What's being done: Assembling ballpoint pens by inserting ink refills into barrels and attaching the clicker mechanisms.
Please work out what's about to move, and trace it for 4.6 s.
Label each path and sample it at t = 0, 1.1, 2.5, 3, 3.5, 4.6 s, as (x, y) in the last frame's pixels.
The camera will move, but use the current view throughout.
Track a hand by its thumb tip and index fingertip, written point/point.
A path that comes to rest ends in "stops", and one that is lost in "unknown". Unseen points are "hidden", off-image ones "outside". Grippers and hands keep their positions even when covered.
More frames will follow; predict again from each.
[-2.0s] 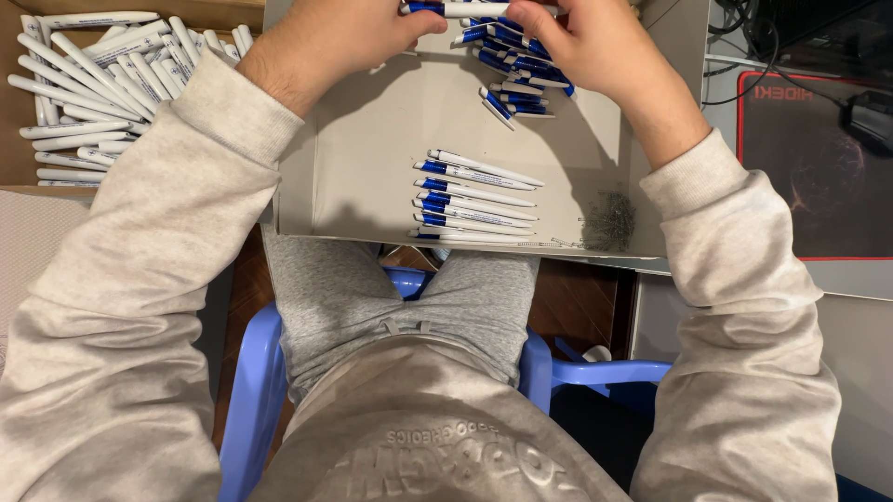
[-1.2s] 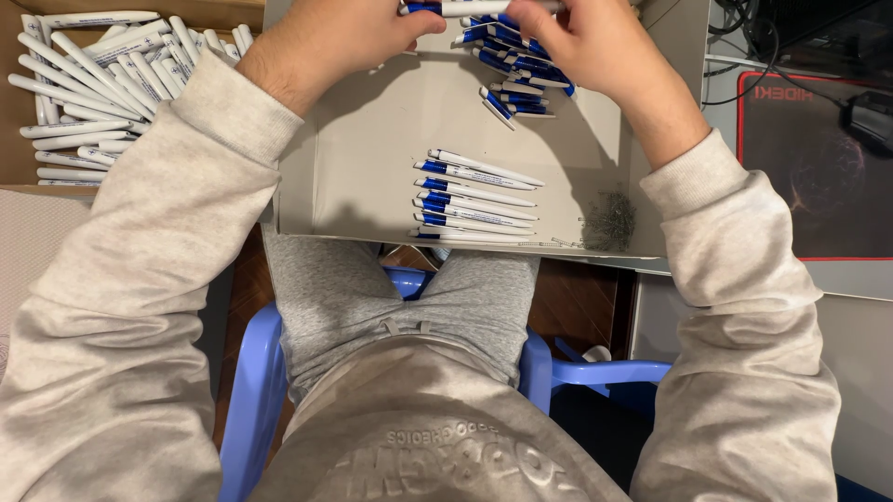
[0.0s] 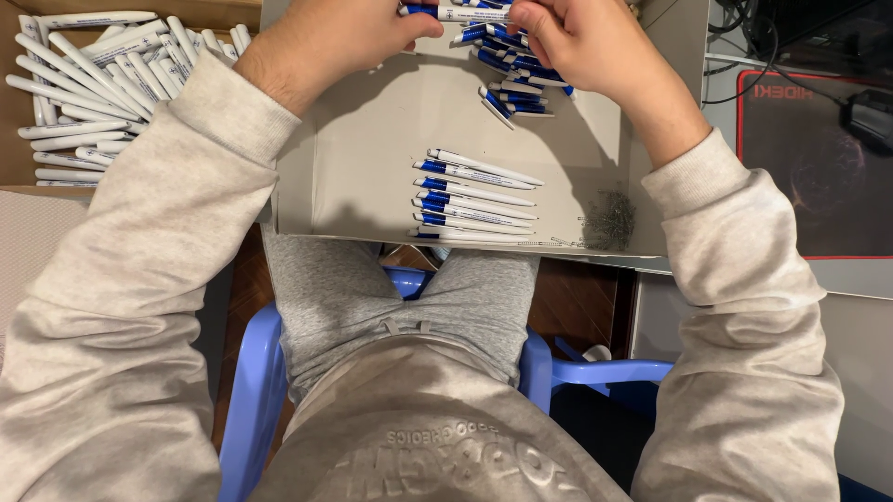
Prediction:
white pen with blue top: (479, 11) (466, 153) (472, 142) stops
right hand: (518, 9)/(522, 39) (493, 165)/(516, 163) (608, 171)/(608, 172) (598, 176)/(605, 177) (607, 86)/(608, 96) (643, 26)/(643, 25)

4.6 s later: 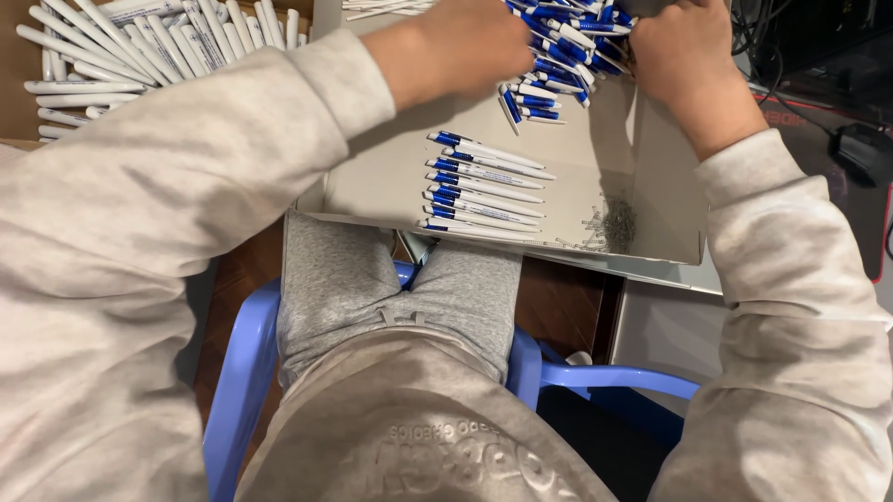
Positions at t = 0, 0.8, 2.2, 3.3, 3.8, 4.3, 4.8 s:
blue clicker top with white clip: hidden (531, 50) (497, 44) (502, 61) (510, 68) (528, 59) (533, 63)
left hand: (482, 55)/(482, 71) (525, 60)/(528, 64) (485, 59)/(487, 70) (487, 74)/(493, 74) (498, 88)/(490, 93) (511, 79)/(530, 64) (519, 82)/(537, 77)

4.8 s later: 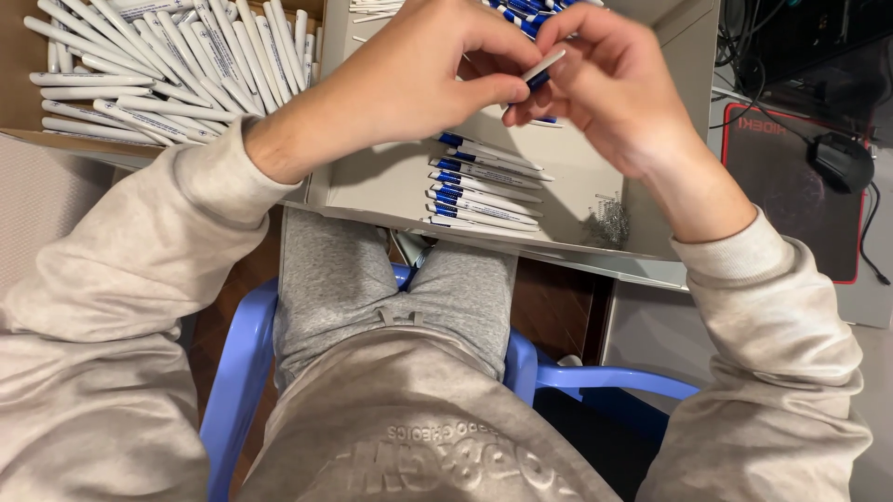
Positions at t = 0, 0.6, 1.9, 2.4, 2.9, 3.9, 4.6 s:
blue clicker top with white clip: (541, 71) (442, 20) (402, 99) stops
thin white ink refill: hidden hidden (421, 54) (447, 52) (478, 50) (451, 83) (519, 103)
left hand: (528, 89)/(545, 84) (440, 30)/(433, 25) unknown
right hand: (543, 61)/(536, 55) (605, 130)/(610, 141) (630, 180)/(630, 197) (639, 176)/(624, 184) (640, 174)/(627, 182) (643, 158)/(624, 161) (574, 101)/(575, 104)

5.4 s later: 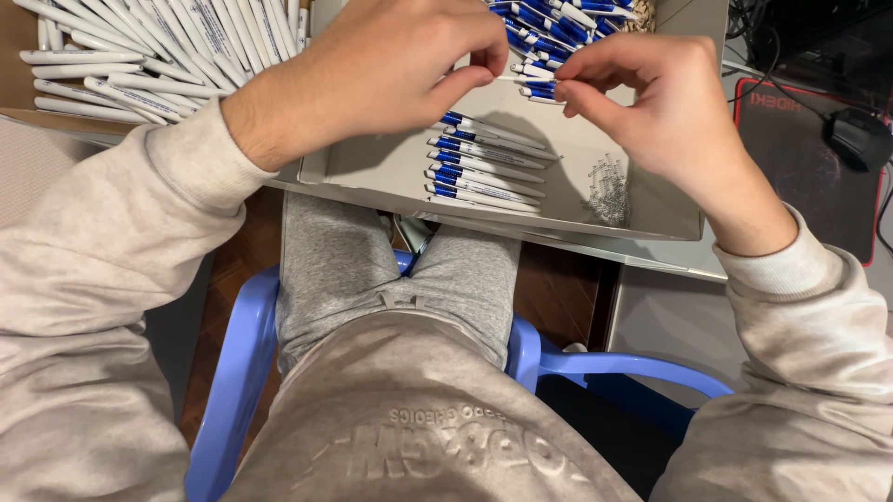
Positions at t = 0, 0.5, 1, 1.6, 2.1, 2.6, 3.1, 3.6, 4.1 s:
thin white ink refill: (511, 78) (506, 47) (599, 4) (546, 12) (545, 13) (583, 6) (595, 11) (582, 18) (575, 20)
white pen barrel: hidden hidden hidden hidden (183, 32) (509, 5) (527, 38) (510, 73) (508, 76)
right hand: (560, 85)/(559, 85) (531, 75)/(520, 74) (603, 10)/(592, 19) (581, 44)/(562, 43) (574, 42)/(566, 54) (588, 18)/(584, 25) outside (577, 11)/(573, 24) (552, 42)/(553, 30)

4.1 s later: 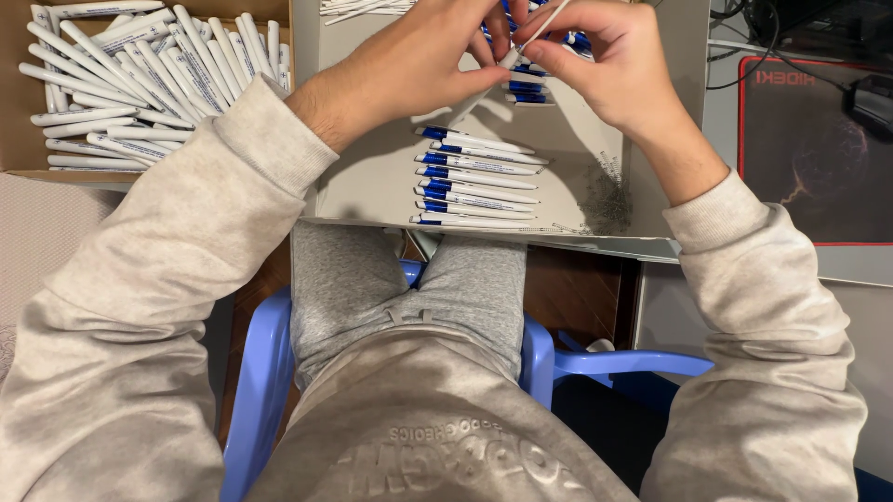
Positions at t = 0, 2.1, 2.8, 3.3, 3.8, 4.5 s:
blue clicker top with white clip: hidden (389, 103) (461, 27) (451, 18) (459, 31) (460, 40)
white pen barrel: (481, 88) (526, 49) (518, 28) (535, 42) (530, 50) (527, 43)
left hand: (507, 76)/(515, 30) (383, 113)/(384, 83) (468, 45)/(460, 21) (457, 31)/(449, 14) (467, 47)/(455, 21) (472, 60)/(472, 33)
right hand: (524, 48)/(523, 36) (525, 60)/outside (535, 61)/outside (542, 51)/(533, 38) (536, 55)/(519, 44) (536, 37)/(515, 26)

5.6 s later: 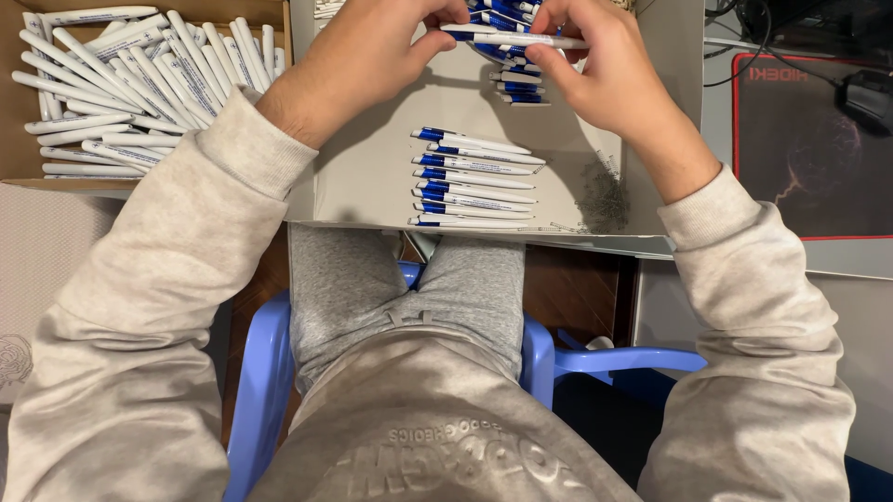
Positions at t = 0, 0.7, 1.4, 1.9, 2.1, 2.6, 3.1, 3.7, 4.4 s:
blue clicker top with white clip: (459, 33) (459, 33) (457, 33) (456, 34) (456, 35) (452, 41) (422, 106) (409, 103) (391, 99)
white pen barrel: (530, 40) (531, 39) (529, 40) (525, 41) (515, 44) (516, 48) (477, 108) (423, 178) (416, 36)
left hand: (454, 41)/(459, 21) (454, 40)/(459, 25) (453, 42)/(458, 27) (451, 42)/(456, 25) (452, 45)/(457, 26) (447, 48)/(451, 37) (412, 107)/(411, 112) (328, 163)/(341, 188) (390, 118)/(410, 33)
right hand: (532, 46)/(539, 38) (534, 54)/(541, 24) (530, 47)/(537, 43) (528, 53)/(537, 41) (541, 32)/(551, 68) (529, 50)/(532, 50) (511, 107)/(508, 98) (576, 178)/(588, 178) (462, 143)/(428, 119)

